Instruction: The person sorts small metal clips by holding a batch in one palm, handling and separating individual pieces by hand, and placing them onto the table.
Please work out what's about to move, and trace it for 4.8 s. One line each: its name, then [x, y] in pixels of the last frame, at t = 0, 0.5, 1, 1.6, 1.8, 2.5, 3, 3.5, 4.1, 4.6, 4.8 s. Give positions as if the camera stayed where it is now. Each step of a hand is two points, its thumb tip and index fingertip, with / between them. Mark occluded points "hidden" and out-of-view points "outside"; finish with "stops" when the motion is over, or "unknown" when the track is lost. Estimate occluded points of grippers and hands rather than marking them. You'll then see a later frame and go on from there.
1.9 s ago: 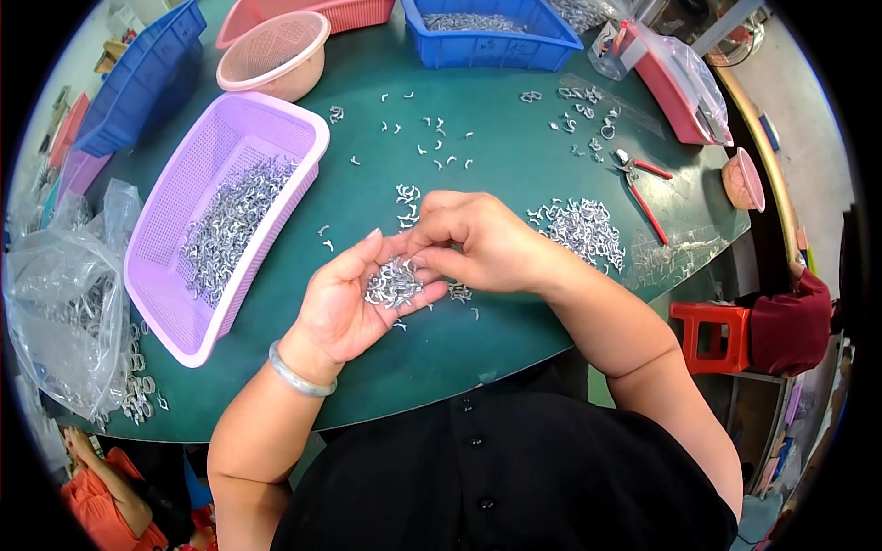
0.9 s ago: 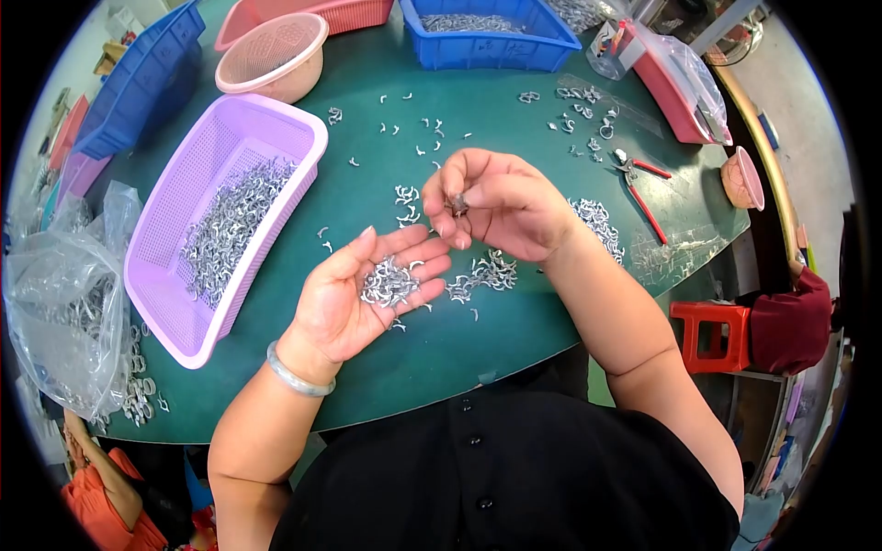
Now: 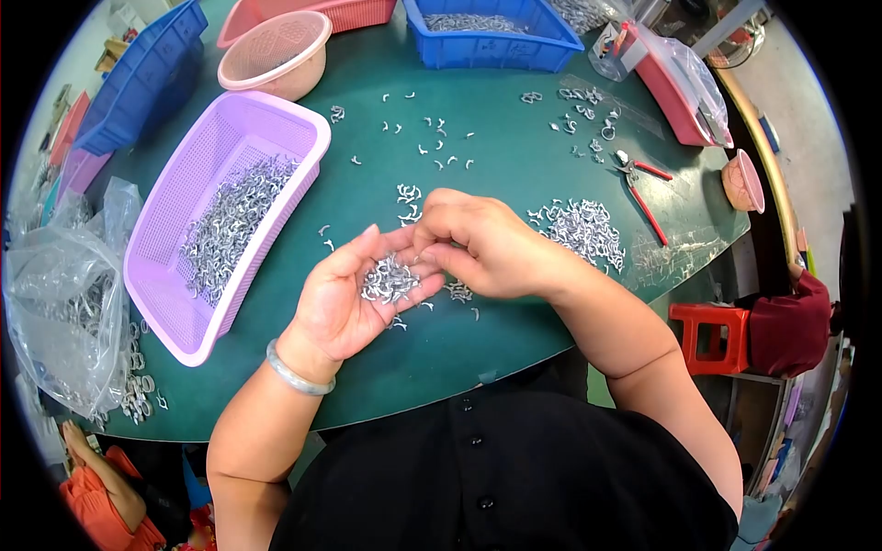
small curved metal clip: hidden hidden hidden hidden [404, 268] [408, 247] [467, 223] hidden hidden hidden hidden
small curved metal clip: hidden hidden hidden hidden hidden hidden hidden hidden [394, 254] [407, 238] [407, 237]
left hand: [373, 224]/[426, 234] [403, 248]/[420, 250] [399, 242]/[426, 246] [359, 219]/[419, 230] [361, 222]/[420, 231] [397, 242]/[413, 250] [372, 223]/[425, 240] [363, 218]/[438, 233] [362, 224]/[429, 237] [385, 242]/[417, 247] [387, 241]/[417, 248]
right hand: [434, 255]/[422, 248] [437, 245]/[426, 236] [422, 254]/[424, 242] [423, 267]/[409, 256] [421, 264]/[409, 258] [423, 241]/[416, 245] [481, 220]/[481, 216] [492, 236]/[483, 224] [409, 250]/[395, 248] [419, 233]/[407, 231] [415, 230]/[409, 231]

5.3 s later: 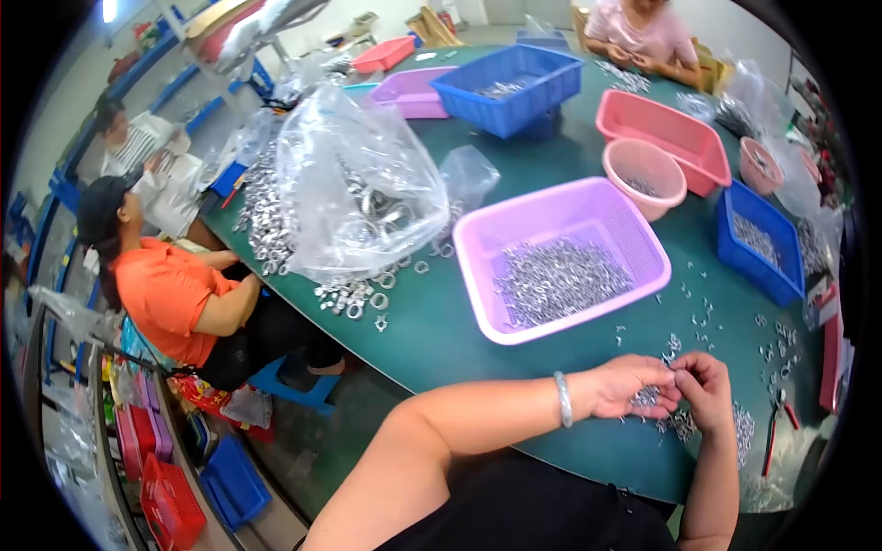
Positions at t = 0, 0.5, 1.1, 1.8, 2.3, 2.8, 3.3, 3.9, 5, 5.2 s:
handful of small metal clips: [645, 397] [644, 395] [641, 395] [643, 394] [642, 394] [641, 394] [647, 387] [648, 379] [647, 367] [650, 370]
small curved metal clip: [670, 368] [674, 372] [670, 375] [670, 375] [670, 375] [673, 371] [685, 370] [681, 268] hidden hidden
left hand: [672, 372]/[672, 381] [673, 370]/[672, 383] [668, 376]/[668, 386] [669, 374]/[667, 380] [669, 372]/[667, 380] [669, 369]/[669, 376] [665, 366]/[670, 375] [654, 333]/[676, 365] [641, 321]/[674, 343] [648, 324]/[675, 350]
right hand: [677, 374]/[677, 376] [678, 373]/[680, 379] [676, 380]/[677, 382] [676, 377]/[675, 377] [675, 379]/[676, 377] [675, 377]/[676, 377] [693, 371]/[689, 365] [689, 259]/[678, 254] [670, 382]/[671, 370] [672, 380]/[672, 373]

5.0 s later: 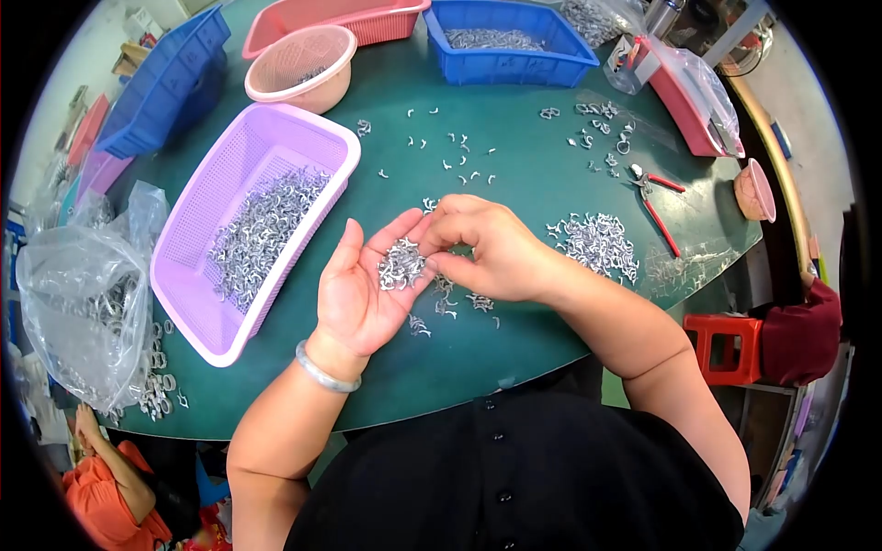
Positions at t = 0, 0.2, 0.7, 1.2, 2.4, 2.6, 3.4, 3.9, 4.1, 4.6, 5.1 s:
handful of small metal clips: [401, 264] [404, 267] [411, 291] [408, 288] [408, 282] [413, 284] stops
small curved metal clip: hidden [429, 257] [428, 256] [424, 250] [464, 225] hidden hidden hidden hidden hidden hidden
left hand: [353, 222]/[417, 214] [361, 221]/[424, 221] [417, 247]/[435, 252] [410, 245]/[430, 248] [398, 234]/[444, 241] [403, 235]/[446, 241] [401, 241]/[438, 243] [400, 239]/[440, 241] [399, 239]/[440, 241] [403, 240]/[444, 245] [407, 243]/[447, 249]
right hand: [441, 263]/[430, 250] [442, 259]/[435, 252] [440, 256]/[439, 248] [440, 263]/[429, 240] [460, 238]/[443, 225] [447, 267]/[437, 259] [449, 275]/[444, 267] [450, 272]/[444, 263] [449, 264]/[439, 253] [452, 265]/[436, 256] [448, 257]/[441, 253]

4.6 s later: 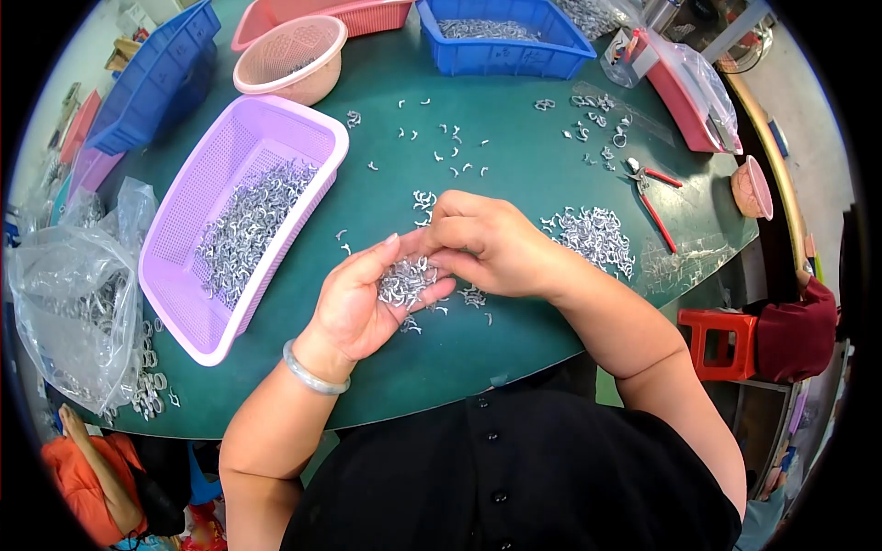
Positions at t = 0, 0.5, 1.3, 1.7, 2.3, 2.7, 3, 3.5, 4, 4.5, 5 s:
small curved metal clip: hidden [424, 256] [422, 248] [423, 248] [421, 250] [462, 220] hidden hidden hidden hidden hidden
small curved metal clip: hidden hidden hidden hidden hidden hidden [424, 264] [420, 248] [423, 247] [436, 230] hidden
left hand: [392, 235]/[434, 239] [396, 238]/[438, 244] [414, 246]/[429, 249] [415, 249]/[430, 249] [407, 244]/[429, 245] [389, 228]/[437, 237] [392, 232]/[439, 243] [404, 241]/[434, 248] [411, 245]/[427, 247] [397, 236]/[435, 241] [399, 237]/[437, 244]
right hand: [442, 260]/[426, 251] [438, 252]/[431, 247] [437, 253]/[428, 244] [436, 254]/[428, 245] [439, 248]/[435, 242] [465, 228]/[447, 209] [438, 261]/[425, 253] [438, 253]/[431, 246] [439, 249]/[430, 240] [449, 232]/[440, 223] [438, 265]/[427, 259]

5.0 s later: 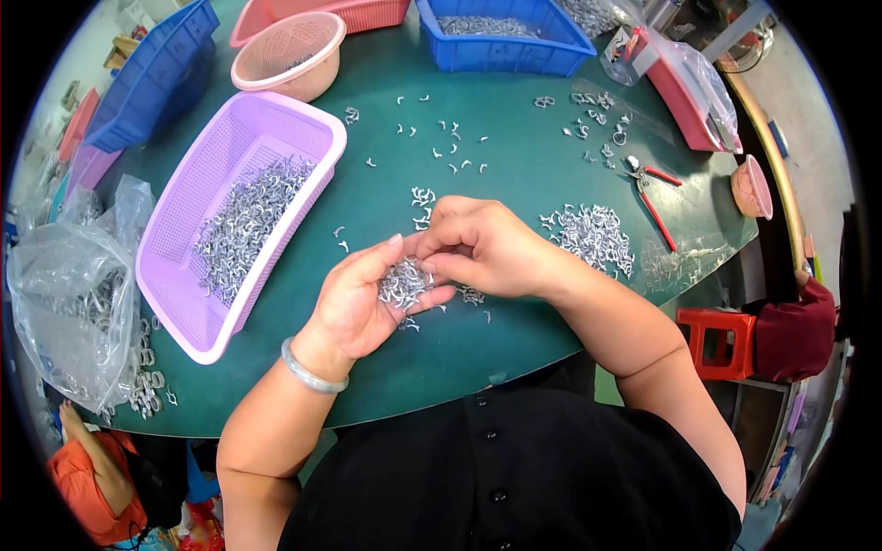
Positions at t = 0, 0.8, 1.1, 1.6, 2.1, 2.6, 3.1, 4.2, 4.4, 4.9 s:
small curved metal clip: [419, 263] [422, 247] [423, 248] [434, 230] hidden hidden hidden hidden hidden hidden
small curved metal clip: hidden hidden hidden hidden hidden hidden [424, 268] [430, 239] [451, 222] hidden
left hand: [397, 234]/[436, 240] [413, 245]/[429, 250] [413, 244]/[423, 247] [397, 231]/[430, 233] [397, 234]/[428, 236] [399, 235]/[434, 234] [398, 237]/[433, 240] [393, 227]/[435, 241] [379, 219]/[440, 233] [387, 225]/[443, 243]
right hand: [437, 262]/[425, 256] [436, 247]/[428, 244] [434, 250]/[428, 239] [444, 229]/[439, 224] [439, 243]/[432, 235] [449, 245]/[432, 238] [439, 266]/[429, 262] [440, 232]/[433, 229] [455, 226]/[437, 212] [432, 261]/[422, 258]

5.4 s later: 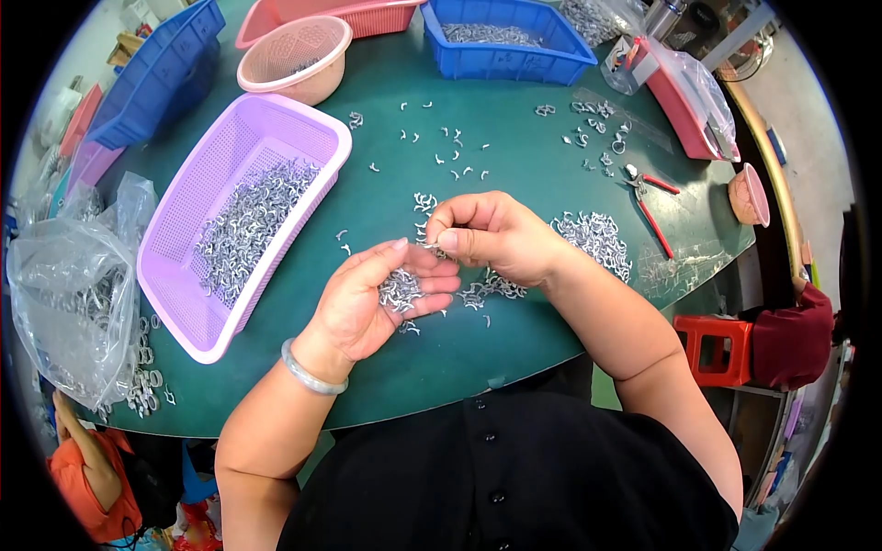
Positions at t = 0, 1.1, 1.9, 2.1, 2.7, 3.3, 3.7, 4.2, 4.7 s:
small curved metal clip: [430, 247] [459, 220] hidden hidden hidden hidden hidden hidden hidden
small curved metal clip: hidden hidden [425, 261] [426, 254] [460, 227] hidden hidden hidden hidden
small curved metal clip: hidden hidden hidden hidden hidden hidden hidden [427, 277] [427, 256]
left hand: [399, 239]/[435, 260] [383, 226]/[435, 234] [393, 233]/[439, 248] [405, 245]/[436, 263] [394, 236]/[441, 244] [397, 237]/[441, 248] [397, 239]/[444, 254] [403, 240]/[445, 255] [416, 250]/[435, 258]
right hand: [441, 237]/[437, 249] [461, 221]/[453, 213] [439, 262]/[435, 259] [440, 252]/[436, 250] [458, 244]/[443, 233] [442, 284]/[438, 278] [442, 285]/[441, 279] [442, 279]/[438, 272] [439, 247]/[429, 251]

